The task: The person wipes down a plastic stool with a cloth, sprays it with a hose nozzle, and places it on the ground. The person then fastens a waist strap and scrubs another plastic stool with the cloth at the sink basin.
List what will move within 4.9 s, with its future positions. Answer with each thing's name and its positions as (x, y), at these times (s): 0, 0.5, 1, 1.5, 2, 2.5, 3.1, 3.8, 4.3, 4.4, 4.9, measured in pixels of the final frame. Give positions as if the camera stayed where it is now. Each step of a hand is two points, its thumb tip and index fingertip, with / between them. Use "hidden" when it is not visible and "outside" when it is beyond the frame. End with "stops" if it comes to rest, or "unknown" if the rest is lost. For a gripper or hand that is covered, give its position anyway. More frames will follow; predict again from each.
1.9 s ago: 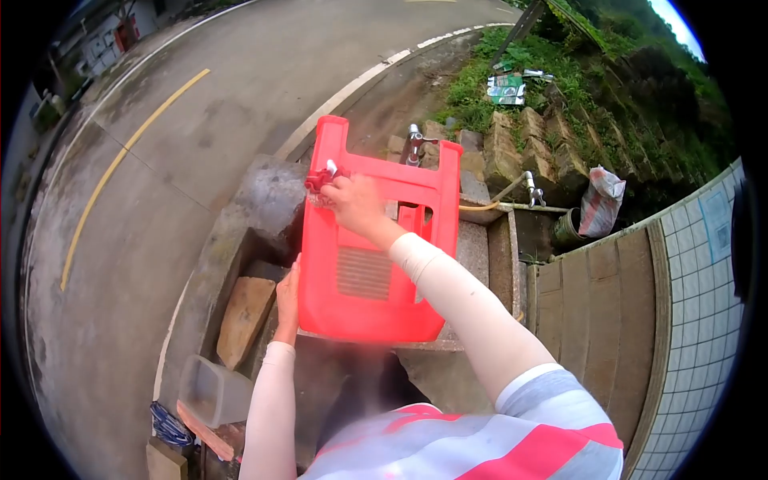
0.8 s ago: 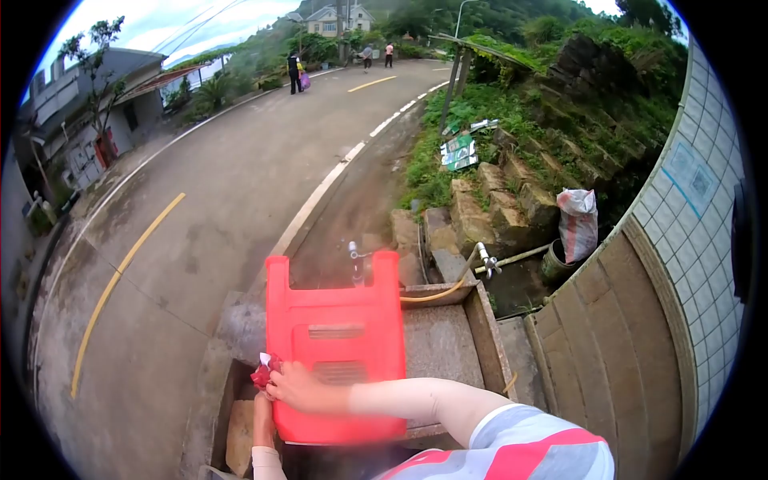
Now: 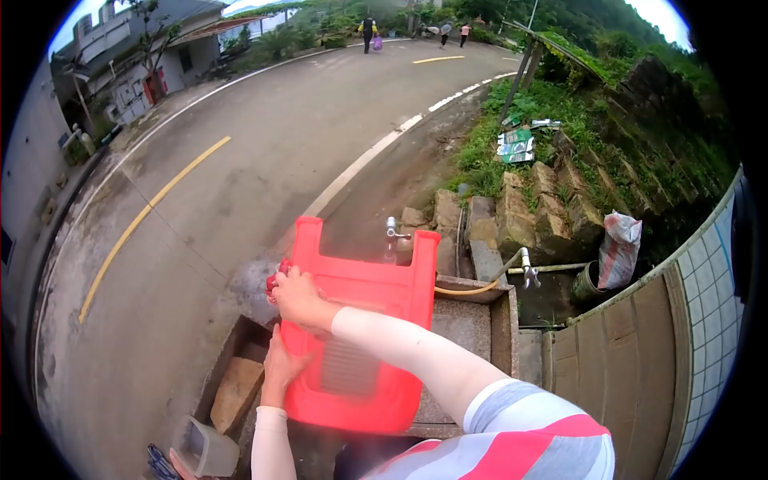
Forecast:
red plastic stool: (358, 334) (342, 333) (353, 337) (357, 338) (371, 341) (366, 336) (358, 342) (385, 344) (392, 370) (381, 377) (324, 417)
red patterned cloth: (277, 282) (278, 236) (297, 265) (296, 257) (408, 280) (310, 277) (282, 334) (325, 404) (330, 443) (322, 451) (442, 374)
left hand: (315, 353)/(274, 323) (310, 354)/(279, 325) (315, 348)/(282, 322) (311, 351)/(282, 320) (332, 347)/(302, 317) (329, 351)/(302, 322) (284, 352)/(294, 347) (319, 393)/(318, 382) (307, 416)/(315, 417) (294, 420)/(302, 421) (311, 438)/(284, 447)
right hand: (285, 304)/(284, 298) (286, 247)/(287, 241) (317, 290)/(308, 269) (311, 279)/(309, 269) (407, 288)/(409, 274) (320, 307)/(311, 289) (313, 360)/(294, 348) (363, 419)/(344, 414) (372, 460)/(352, 455) (371, 465)/(346, 462) (438, 407)/(450, 386)

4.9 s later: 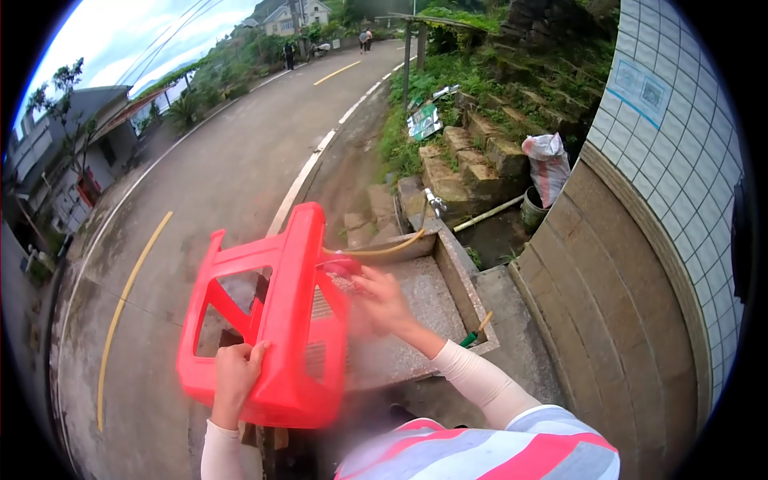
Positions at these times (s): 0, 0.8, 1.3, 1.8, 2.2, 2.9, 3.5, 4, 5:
red plastic stool: (266, 322) (289, 333) (296, 324) (300, 319) (298, 313) (297, 314) (287, 329) (290, 328) (283, 315)
red patterned cloth: (342, 268) (394, 322) (343, 306) (311, 255) (318, 342) (308, 336) (319, 361) (229, 373) (311, 308)
left hand: (261, 341)/(248, 362) (326, 354)/(305, 369) (320, 365)/(316, 367) (322, 366)/(319, 370) (320, 366)/(318, 369) (314, 368)/(311, 365) (232, 380)/(232, 372) (240, 386)/(237, 378) (321, 374)/(306, 353)
right hand: (355, 299)/(352, 276) (395, 312)/(396, 294) (363, 338)/(351, 319) (333, 262)/(323, 258) (340, 344)/(328, 341) (330, 342)/(321, 341) (318, 389)/(307, 391) (248, 376)/(239, 379) (324, 303)/(305, 297)

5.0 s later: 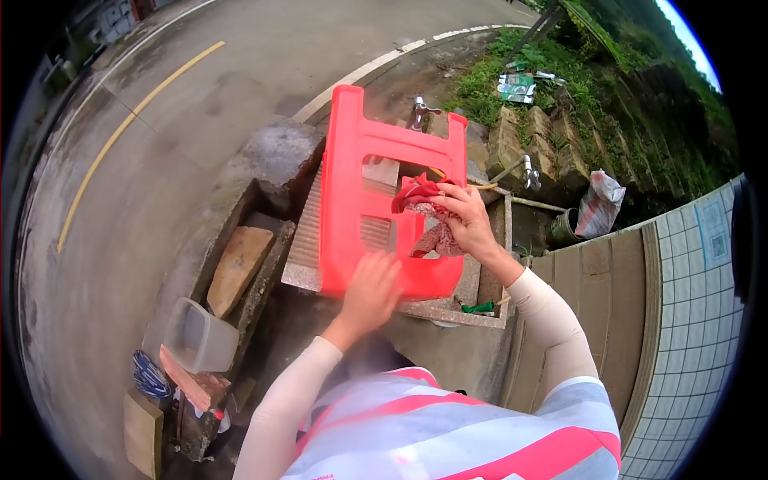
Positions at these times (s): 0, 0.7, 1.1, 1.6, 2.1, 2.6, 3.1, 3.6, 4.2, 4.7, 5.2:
red plastic stool: (390, 204) (374, 196) (368, 194) (375, 190) (380, 189) (391, 198) (399, 191) (380, 192) (366, 197) stops
red patterned cloth: (430, 214) (313, 169) (309, 169) (307, 183) (305, 191) (383, 127) (404, 240) (441, 144) (360, 144) stops
left hand: (401, 291)/(398, 262) (395, 262)/(372, 260) (394, 262)/(370, 261) (399, 262)/(377, 256) (404, 257)/(385, 247) (392, 265)/(371, 264) (403, 261)/(392, 258) (390, 269)/(381, 262) (313, 223)/(296, 186) (309, 154)/(314, 161) (304, 159)/(309, 162)
right hand: (446, 216)/(433, 199) (339, 183)/(323, 179) (338, 182)/(323, 180) (328, 198)/(324, 194) (325, 215)/(318, 209) (408, 145)/(392, 140) (426, 253)/(410, 250) (452, 138)/(441, 122) (327, 129)/(318, 113) (331, 134)/(327, 123) (333, 135)/(329, 124)

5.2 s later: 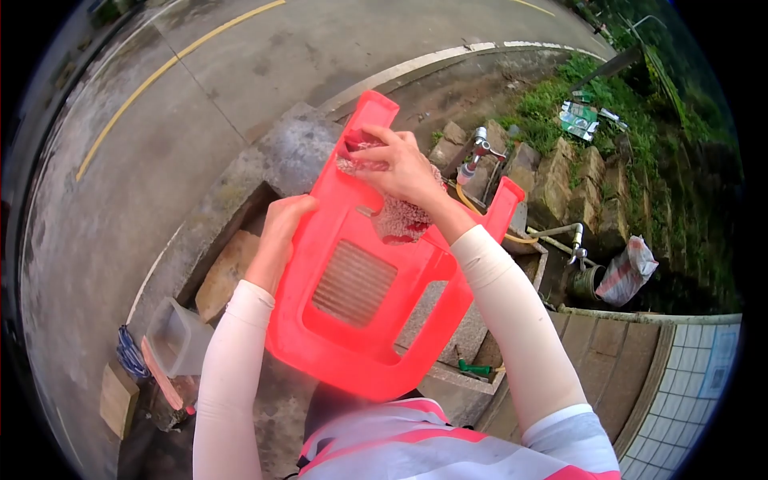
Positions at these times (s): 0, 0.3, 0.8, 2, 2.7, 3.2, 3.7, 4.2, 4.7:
red patterned cloth: (394, 204) (395, 204) hidden (465, 226) (490, 239) (492, 257) (520, 219) (490, 240) (513, 226)
left hand: (312, 201)/(319, 204) (315, 202)/(321, 201) (313, 203)/(319, 200) (332, 242)/(325, 177) (331, 236)/(331, 177) (463, 319)/(440, 290) (456, 296)/(444, 295) (438, 296)/(429, 306) (410, 305)/(420, 310)

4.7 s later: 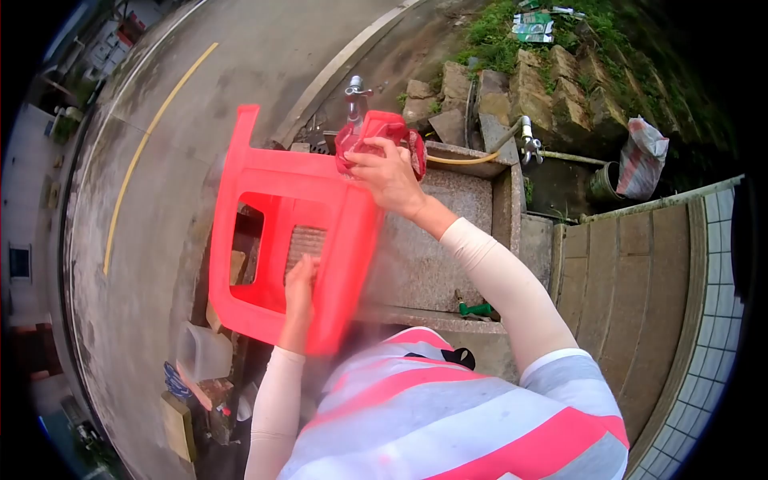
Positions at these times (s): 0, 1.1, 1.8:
red patterned cloth: (374, 149) (456, 174) (462, 259)
left hand: (306, 258)/(324, 260) (346, 281)/(341, 266) (445, 284)/(448, 277)
right hand: (359, 182)/(356, 172) (490, 161)/(481, 152) (504, 241)/(484, 232)

